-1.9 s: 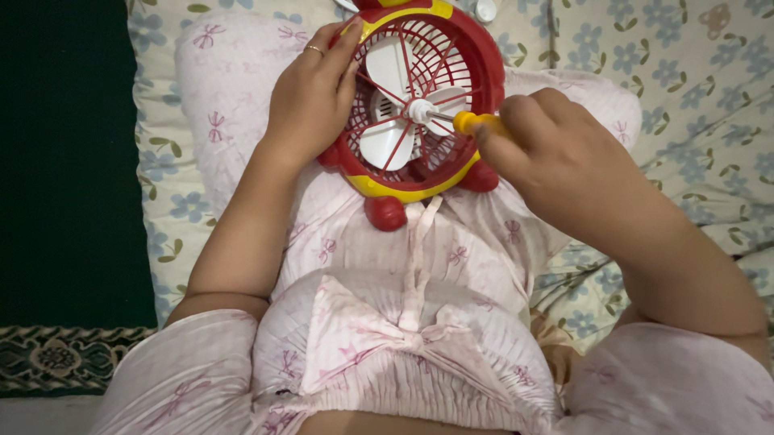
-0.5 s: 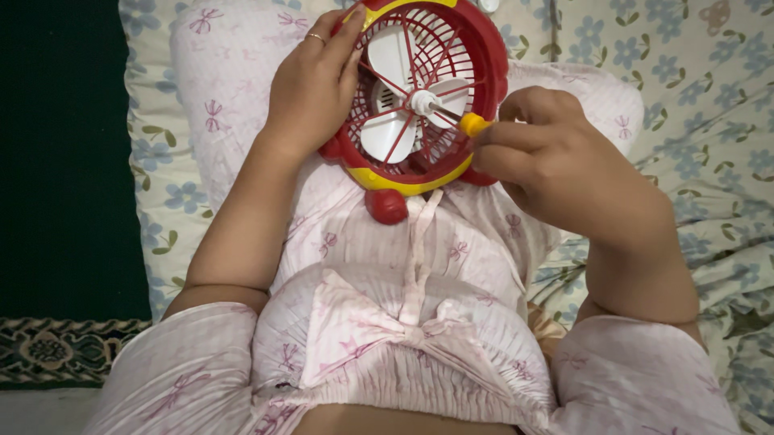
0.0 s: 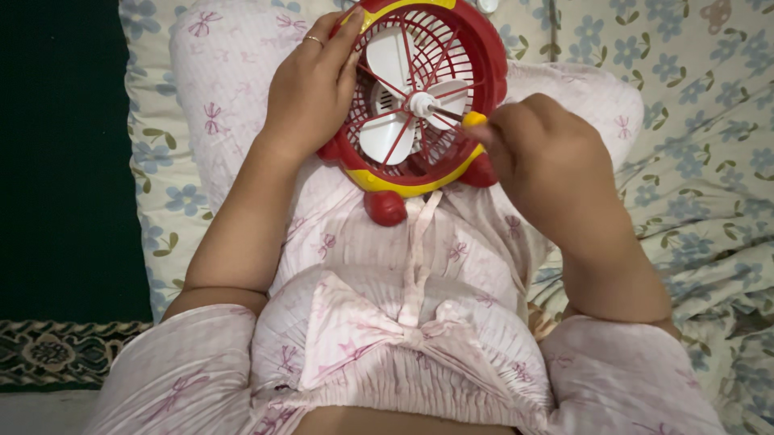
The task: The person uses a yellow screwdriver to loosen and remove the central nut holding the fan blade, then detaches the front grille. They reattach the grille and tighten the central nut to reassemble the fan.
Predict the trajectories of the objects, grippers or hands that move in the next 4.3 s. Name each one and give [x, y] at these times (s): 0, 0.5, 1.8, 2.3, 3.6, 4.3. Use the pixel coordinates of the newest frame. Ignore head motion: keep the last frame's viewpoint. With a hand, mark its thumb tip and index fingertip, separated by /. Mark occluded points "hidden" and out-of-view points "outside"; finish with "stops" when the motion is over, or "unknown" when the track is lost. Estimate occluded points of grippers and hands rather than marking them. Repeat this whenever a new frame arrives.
yellow-handled screwdriver: [476, 121] [479, 115] [502, 125] [500, 117] [483, 140] [512, 138]
right hand: [477, 131]/[498, 119] [493, 150]/[480, 109] [495, 125]/[527, 109] [490, 117]/[518, 101] [483, 164]/[491, 145] [491, 139]/[543, 125]

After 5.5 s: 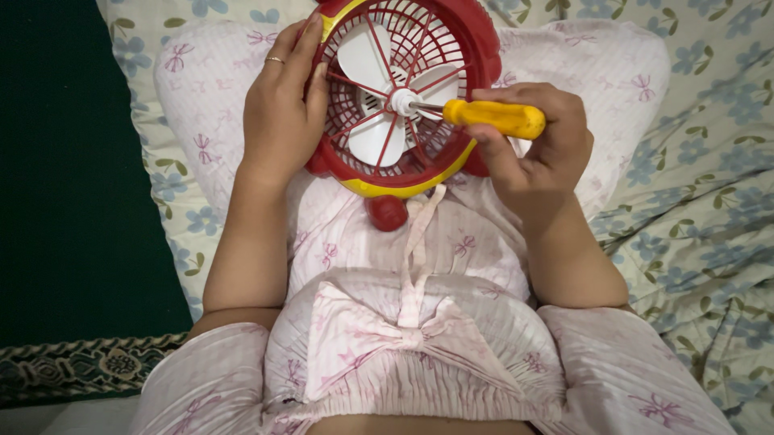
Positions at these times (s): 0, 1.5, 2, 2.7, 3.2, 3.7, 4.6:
yellow-handled screwdriver: [476, 115] [487, 118] [468, 107] [455, 124] [470, 108] [468, 103] [469, 110]
right hand: [474, 123]/[515, 98] [501, 115]/[552, 78] [463, 117]/[501, 57] [456, 139]/[470, 106] [473, 117]/[514, 67] [474, 118]/[511, 69] [476, 122]/[498, 93]

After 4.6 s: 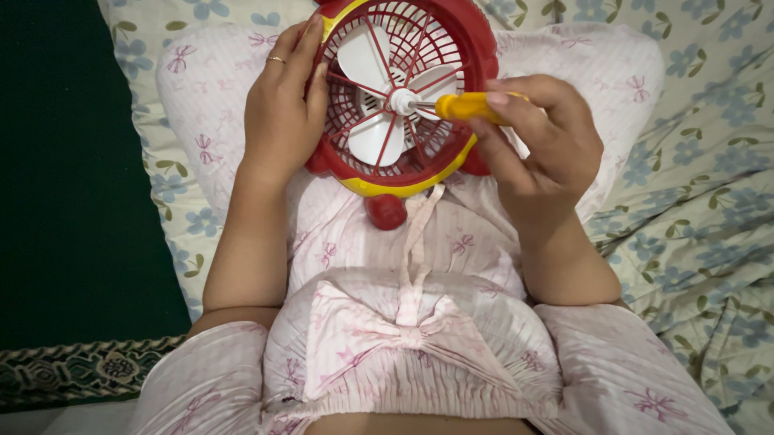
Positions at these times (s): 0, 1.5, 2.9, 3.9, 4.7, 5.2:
right hand: [473, 120]/[494, 91] [482, 116]/[512, 73] [480, 122]/[507, 85] [464, 127]/[518, 77] [476, 123]/[514, 62] [458, 123]/[521, 95]

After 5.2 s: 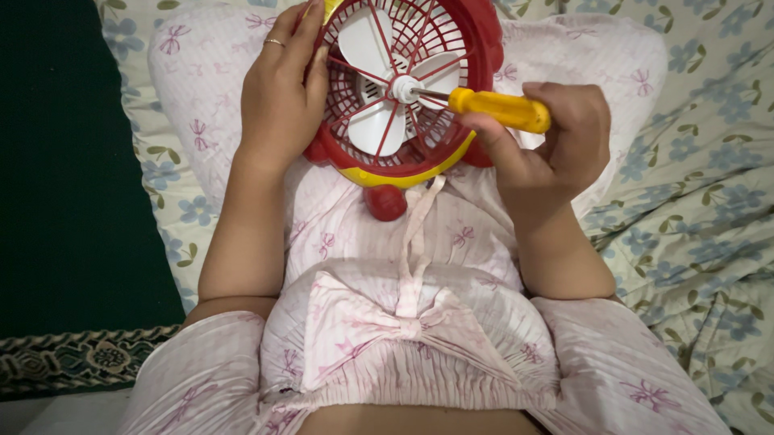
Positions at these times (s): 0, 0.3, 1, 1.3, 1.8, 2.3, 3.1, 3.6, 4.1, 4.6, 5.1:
yellow-handled screwdriver: [483, 105] [482, 105] [480, 108] [474, 95] [469, 96] [469, 98] [468, 96] [470, 99] [467, 100] [468, 101] [477, 97]
right hand: [465, 117]/[532, 89] [458, 117]/[535, 92] [456, 115]/[536, 92] [460, 110]/[522, 54] [482, 113]/[510, 64] [485, 114]/[519, 59] [480, 119]/[501, 78] [492, 114]/[533, 48] [474, 113]/[512, 71] [472, 118]/[506, 89] [505, 113]/[518, 95]

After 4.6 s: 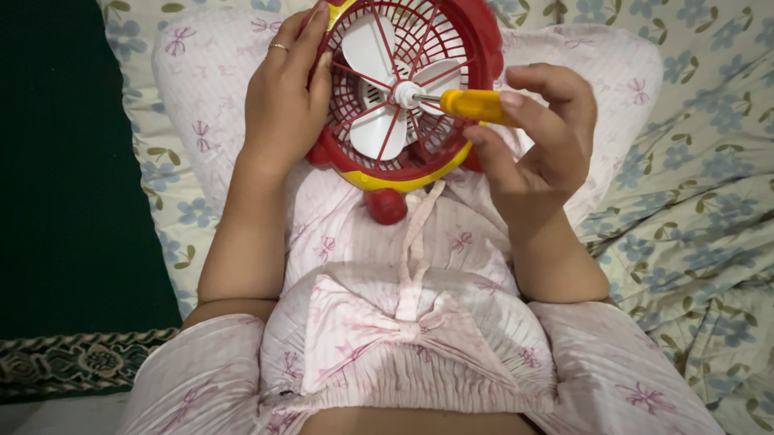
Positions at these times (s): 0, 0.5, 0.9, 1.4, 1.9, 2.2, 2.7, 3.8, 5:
yellow-handled screwdriver: [472, 104] [481, 100] [552, 126] [434, 104] [447, 94] [537, 100] [511, 103] [479, 109] [499, 99]
right hand: [475, 121]/[510, 93] [507, 117]/[521, 99] [528, 98]/[586, 57] [407, 111]/[421, 85] [436, 103]/[440, 76] [534, 105]/[562, 77] [548, 108]/[601, 100] [473, 112]/[544, 99] [526, 106]/[582, 86]

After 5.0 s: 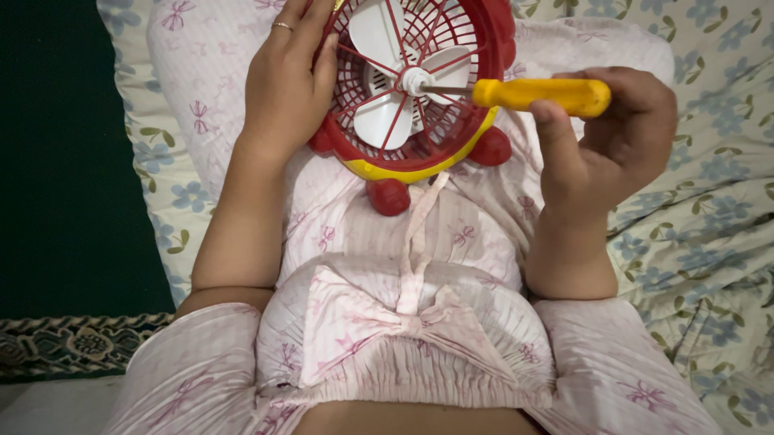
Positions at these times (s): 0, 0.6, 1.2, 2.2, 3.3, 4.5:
yellow-handled screwdriver: [512, 94] [505, 98] [489, 93] [497, 92] [482, 103] [505, 96]
right hand: [540, 102]/[597, 84] [529, 107]/[588, 102] [499, 105]/[553, 75] [515, 103]/[567, 67] [508, 130]/[518, 112] [511, 105]/[598, 85]

